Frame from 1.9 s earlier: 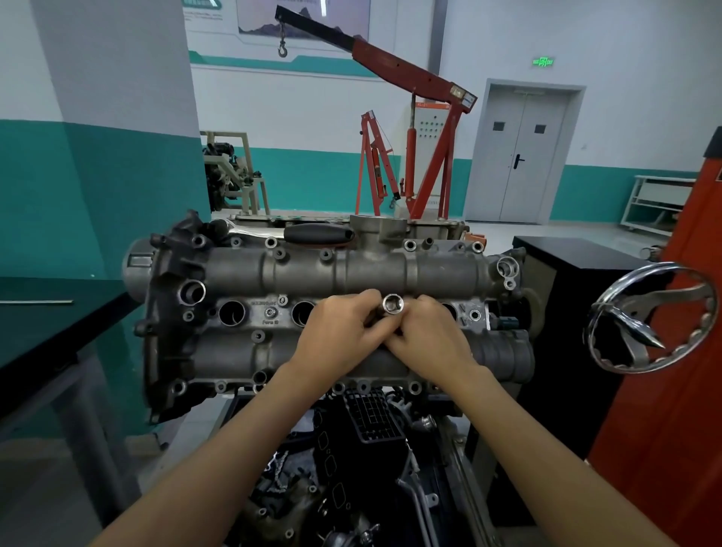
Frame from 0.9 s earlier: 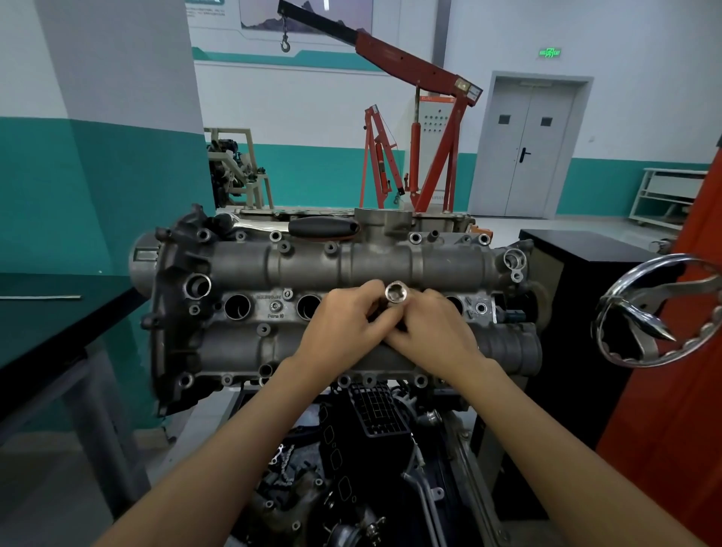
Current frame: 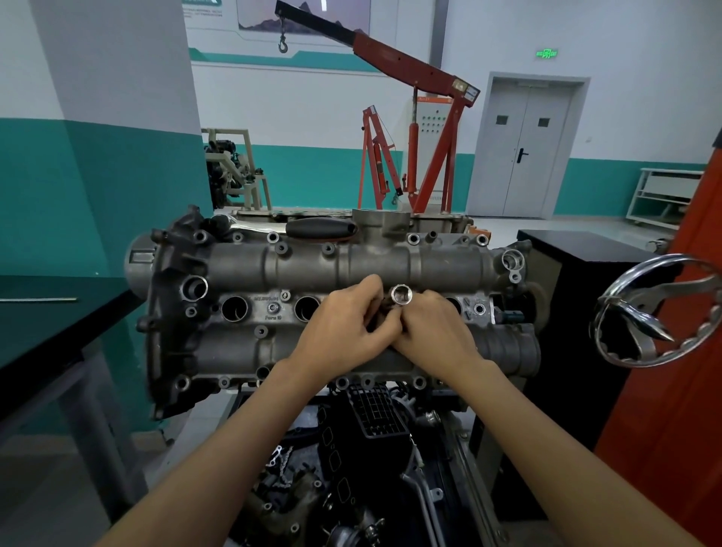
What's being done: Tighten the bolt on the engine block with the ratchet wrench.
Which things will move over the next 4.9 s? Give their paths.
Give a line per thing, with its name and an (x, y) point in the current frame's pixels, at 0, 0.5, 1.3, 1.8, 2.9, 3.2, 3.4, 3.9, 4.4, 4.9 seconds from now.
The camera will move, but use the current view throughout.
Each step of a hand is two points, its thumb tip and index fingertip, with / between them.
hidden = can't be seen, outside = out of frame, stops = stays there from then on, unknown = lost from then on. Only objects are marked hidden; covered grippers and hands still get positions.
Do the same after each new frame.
chrome socket extension bar: (400, 295) (400, 300) (393, 293) (399, 285) (395, 288) (382, 288) (390, 295) (387, 290) (383, 282) (380, 286)
left hand: (399, 304)/(370, 311) (408, 304)/(369, 320) (395, 301)/(370, 314) (401, 299)/(366, 316) (405, 300)/(367, 317) (397, 294)/(382, 323) (405, 299)/(367, 317) (400, 298)/(372, 327) (394, 295)/(374, 316) (391, 294)/(375, 314)
right hand: (380, 314)/(389, 314) (384, 313)/(389, 317) (375, 311)/(387, 310) (378, 310)/(388, 311) (378, 309)/(390, 309) (373, 310)/(382, 300) (380, 310)/(390, 313) (376, 308)/(384, 310) (374, 310)/(387, 305) (374, 309)/(393, 307)

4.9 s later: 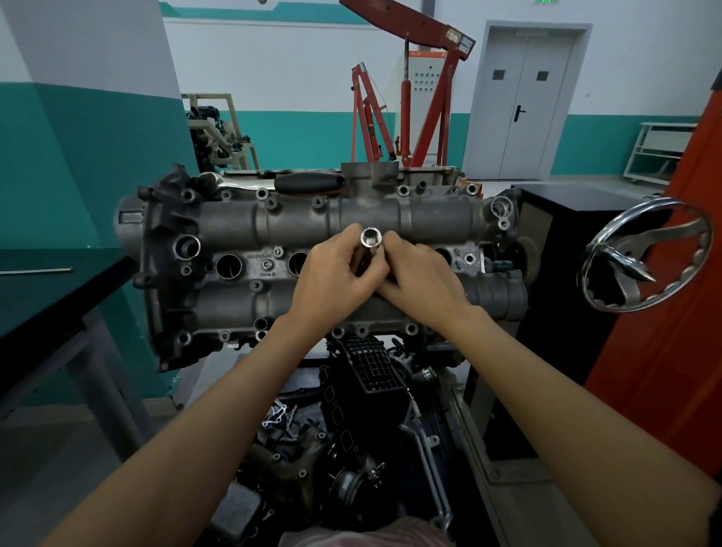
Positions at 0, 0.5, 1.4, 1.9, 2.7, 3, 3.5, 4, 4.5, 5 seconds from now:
chrome socket extension bar: (371, 238) (384, 235) (373, 241) (374, 236) (383, 244) (381, 243) (384, 239) (382, 245) (381, 239) (387, 238)

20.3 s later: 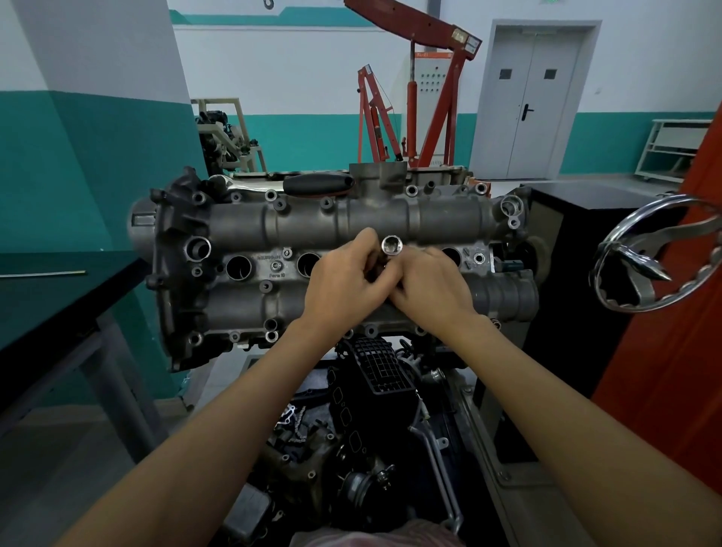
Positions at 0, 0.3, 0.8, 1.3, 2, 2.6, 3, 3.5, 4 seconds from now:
left hand: (397, 252)/(368, 265) (394, 249)/(374, 265) (399, 248)/(370, 273) (391, 258)/(398, 224) (389, 255)/(396, 226) (396, 258)/(399, 243) (402, 265)/(406, 235) (416, 257)/(404, 224) (421, 233)/(400, 237)
right hand: (380, 267)/(385, 268) (377, 265)/(385, 257) (382, 264)/(390, 270) (370, 262)/(377, 252) (376, 260)/(387, 262) (374, 260)/(380, 260) (381, 268)/(390, 275) (368, 265)/(380, 241) (368, 263)/(386, 249)

